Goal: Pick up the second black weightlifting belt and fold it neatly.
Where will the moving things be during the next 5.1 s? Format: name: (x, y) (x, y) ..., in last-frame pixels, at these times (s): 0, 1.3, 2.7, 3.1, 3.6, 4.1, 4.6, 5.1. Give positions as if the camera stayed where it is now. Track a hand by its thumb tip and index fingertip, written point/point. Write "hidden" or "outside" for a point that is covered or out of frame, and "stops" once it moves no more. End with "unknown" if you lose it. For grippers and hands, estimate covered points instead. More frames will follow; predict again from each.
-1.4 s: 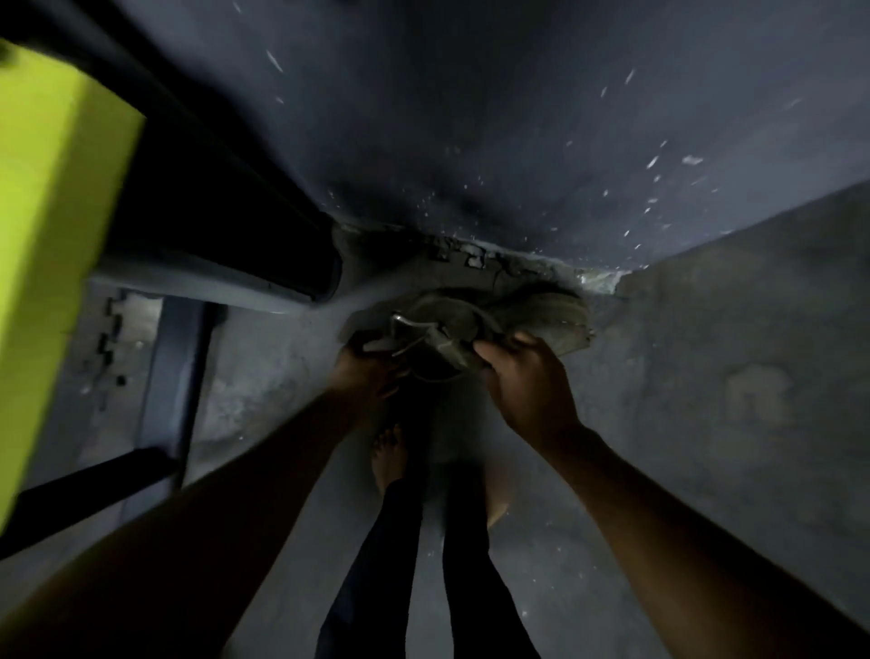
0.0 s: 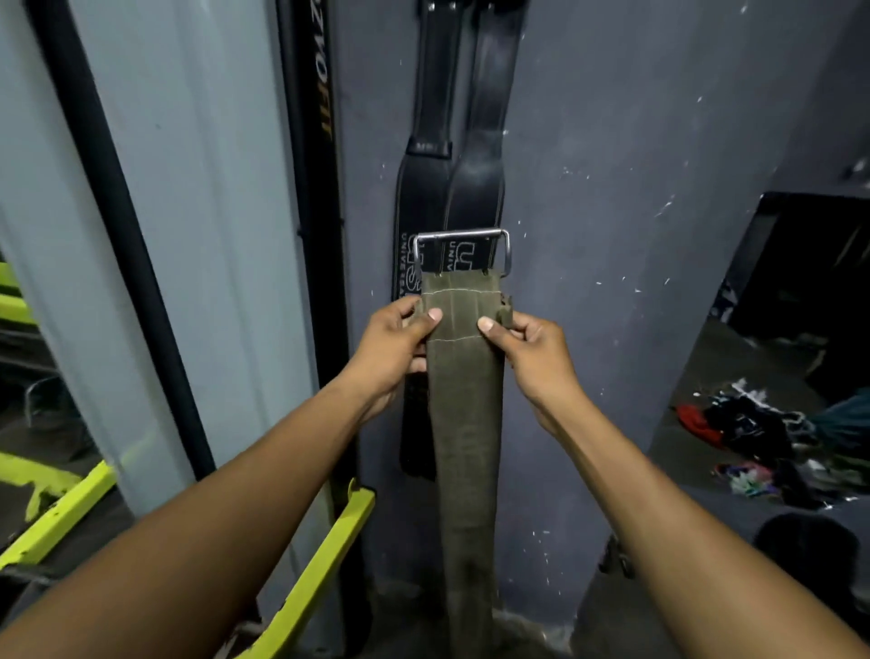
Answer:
olive green weightlifting belt: (466, 435) (423, 357) (490, 360) (479, 310) (445, 342) (446, 346) (423, 393) (428, 411)
left hand: (438, 312)/(449, 307) (439, 224)/(446, 199) (472, 311)/(478, 296) (448, 465)/(451, 455) (456, 311)/(455, 302) (439, 344)/(444, 329) (416, 205)/(441, 222) (420, 234)/(442, 248)
right hand: (484, 324)/(474, 319) (451, 215)/(450, 213) (486, 210)/(482, 230) (524, 123)/(510, 144) (479, 121)/(471, 151) (465, 171)/(455, 189) (439, 295)/(430, 290) (451, 287)/(439, 279)

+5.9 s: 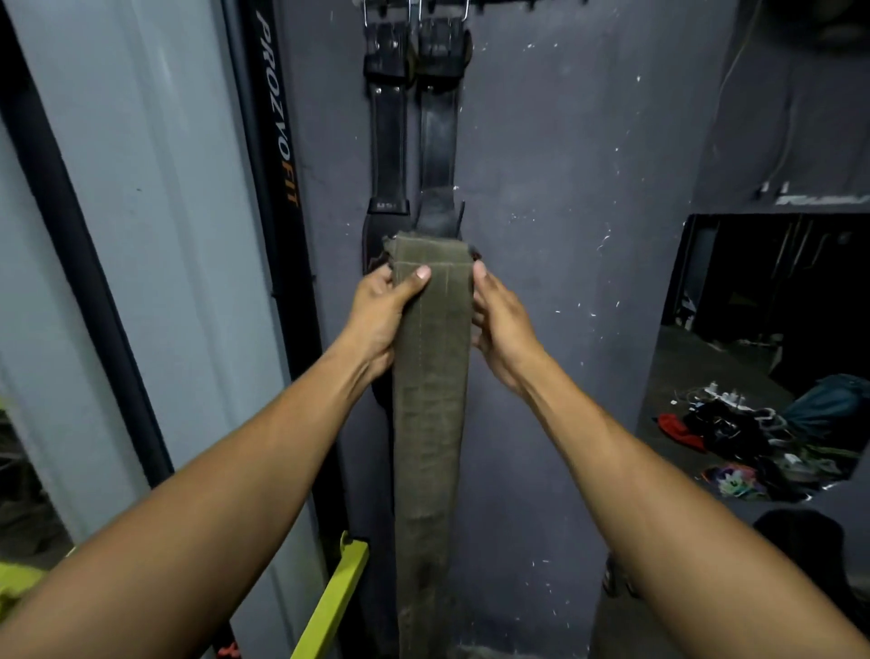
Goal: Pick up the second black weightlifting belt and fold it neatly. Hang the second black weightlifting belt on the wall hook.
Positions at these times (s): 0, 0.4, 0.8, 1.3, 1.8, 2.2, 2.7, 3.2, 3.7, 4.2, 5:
olive green weightlifting belt: (430, 428) (468, 389) (503, 330) (519, 288) (503, 236) (500, 213) (519, 166) (517, 184) (524, 203) (520, 242) (520, 242)
left hand: (428, 277)/(431, 275) (457, 257)/(458, 248) (473, 178)/(468, 183) (499, 126)/(489, 136) (498, 78)/(495, 95) (484, 38)/(492, 69) outside (515, 11)/(507, 27) (522, 77)/(520, 95) (495, 213)/(494, 230) (486, 543)/(486, 562)
right hand: (471, 271)/(446, 282) (488, 207)/(480, 234) (508, 176)/(503, 167) (525, 130)/(525, 116) (526, 71)/(526, 110) (511, 33)/(514, 71) outside outside/(555, 14) (550, 44)/(549, 75) (554, 190)/(558, 202) (558, 550)/(570, 574)

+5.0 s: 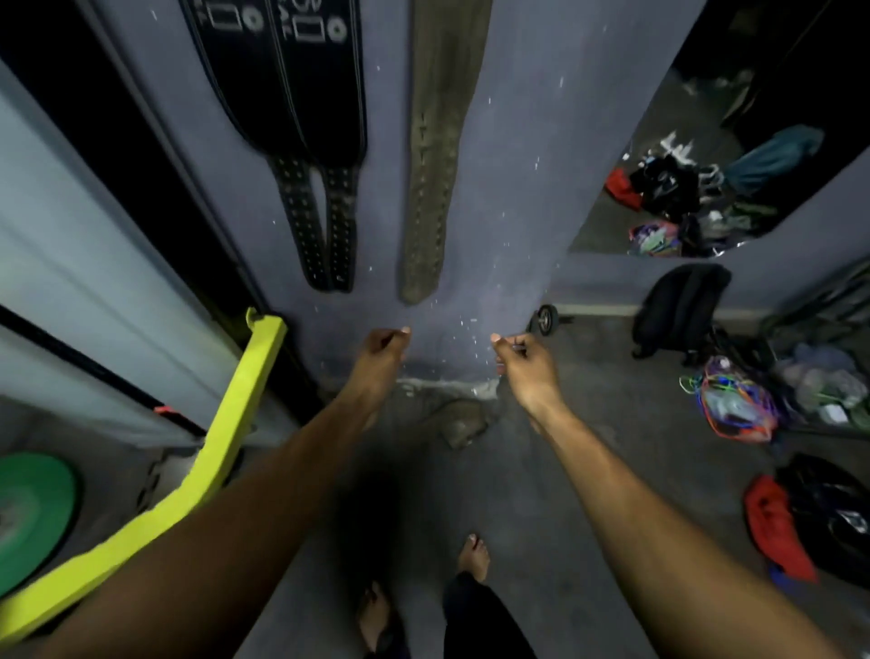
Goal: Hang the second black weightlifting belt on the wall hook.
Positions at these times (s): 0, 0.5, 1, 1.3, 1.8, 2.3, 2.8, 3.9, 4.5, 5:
olive green weightlifting belt: (455, 424) (455, 424) (455, 424) (455, 424) (452, 426) (462, 438) (459, 439) (500, 231) (512, 171) (472, 189)
left hand: (407, 330)/(407, 347) (452, 383)/(457, 393) (425, 447)/(430, 450) (441, 453)/(439, 458) (453, 427)/(453, 436) (461, 437)/(448, 429) (455, 424)/(446, 423) (500, 245)/(475, 207) (512, 203)/(414, 74) (494, 247)/(467, 274)
right hand: (490, 334)/(500, 355) (511, 376)/(518, 390) (478, 432)/(486, 432) (462, 441)/(472, 430) (466, 444)/(455, 408) (467, 425)/(476, 431) (473, 435)/(473, 446) (550, 249)/(523, 237) outside outside

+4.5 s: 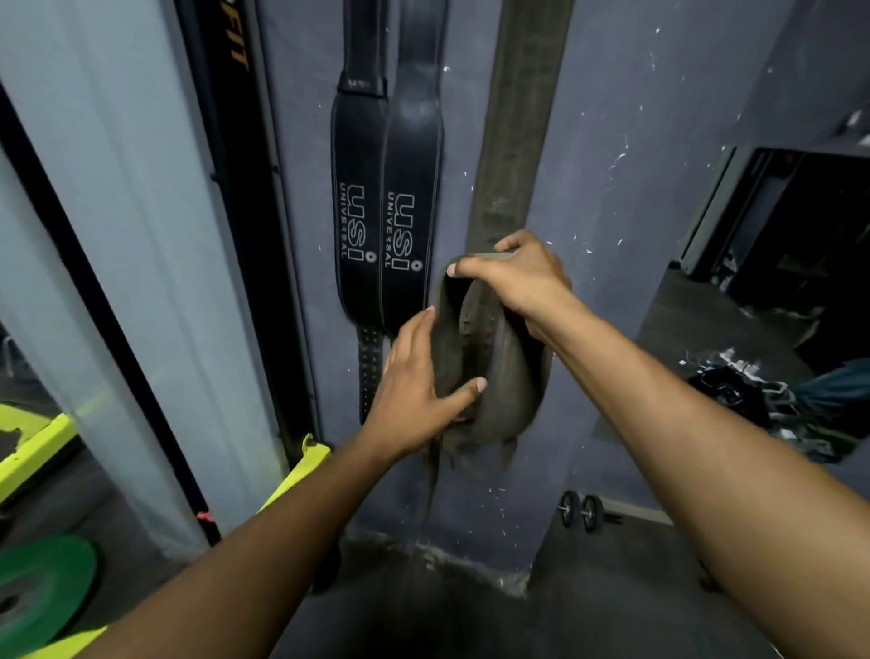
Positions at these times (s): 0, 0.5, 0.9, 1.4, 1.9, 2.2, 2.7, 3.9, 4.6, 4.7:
olive green weightlifting belt: (492, 360) (468, 366) (436, 410) (412, 404) (442, 381) (430, 395) (447, 409) (441, 442) (423, 406) (414, 403)
left hand: (481, 378)/(435, 305) (479, 407)/(462, 424) (418, 343)/(428, 351) (418, 317)/(423, 333) (414, 300)/(394, 260) (411, 221)/(413, 229) (447, 254)/(461, 252) (453, 280)/(444, 271) (407, 194)/(436, 240) (419, 178)/(435, 236)
right hand: (446, 260)/(488, 254) (424, 241)/(467, 261) (487, 343)/(461, 336) (454, 351)/(423, 306) (470, 288)/(460, 283) (429, 304)/(435, 299) (495, 238)/(462, 270) (464, 256)/(446, 303) (442, 267)/(450, 273) (438, 272)/(421, 281)

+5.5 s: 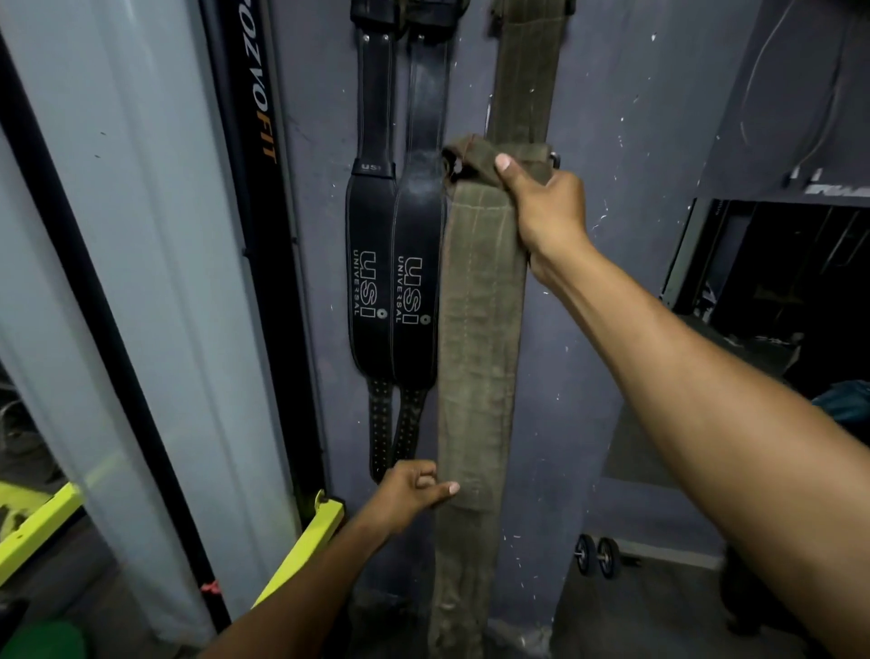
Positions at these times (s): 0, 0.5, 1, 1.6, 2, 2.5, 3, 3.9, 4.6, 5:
olive green weightlifting belt: (477, 387) (456, 395) (470, 349) (466, 422) (445, 375) (456, 373) (478, 375) (478, 411) (613, 308) (627, 216)
left hand: (463, 483)/(438, 497) (467, 305)/(468, 295) (449, 438)/(453, 414) (464, 239)/(485, 258) (426, 173)/(451, 189) (439, 190)/(459, 204) (463, 191)/(482, 204) (492, 268)/(517, 282) (612, 89)/(605, 119) (630, 18)/(613, 61)
right hand: (494, 161)/(495, 178) (476, 195)/(476, 195) (486, 143)/(488, 138) (480, 286)/(473, 271) (452, 473)/(449, 452) (459, 422)/(456, 407) (492, 384)/(487, 379) (537, 196)/(539, 200) (672, 83)/(665, 92) (667, 15)/(658, 36)

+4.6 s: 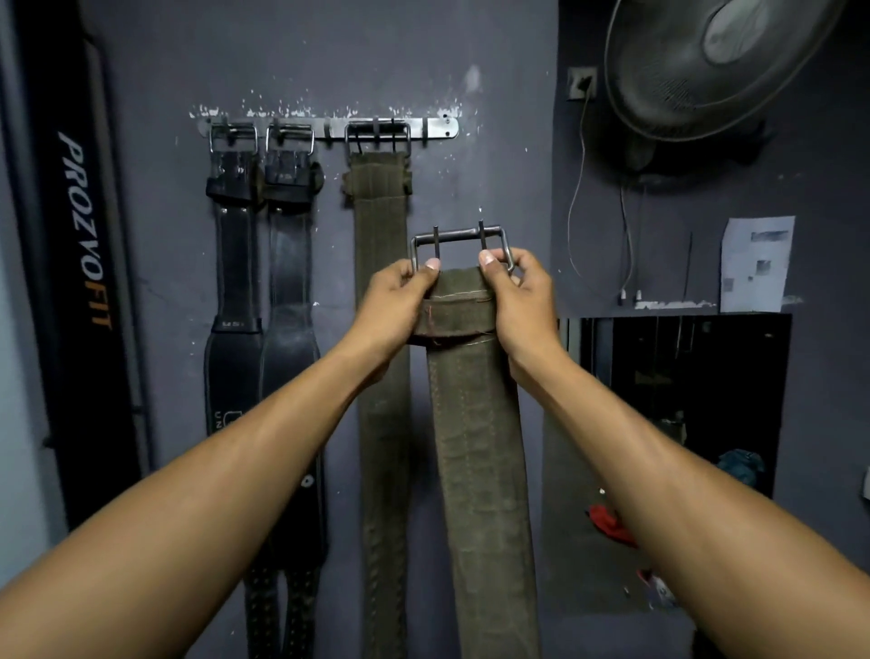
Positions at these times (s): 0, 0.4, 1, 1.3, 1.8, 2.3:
olive green weightlifting belt: (480, 462) (484, 357) (448, 278) (442, 272) (430, 277) (428, 295)
left hand: (435, 260)/(434, 284) (446, 203)/(443, 232) (431, 122)/(422, 149) (437, 123)/(416, 140) (425, 133)/(419, 157) (425, 163)/(403, 164)
right hand: (483, 254)/(481, 260) (476, 200)/(474, 214) (450, 120)/(455, 128) (449, 125)/(456, 108) (448, 137)/(457, 118) (448, 147)/(465, 122)

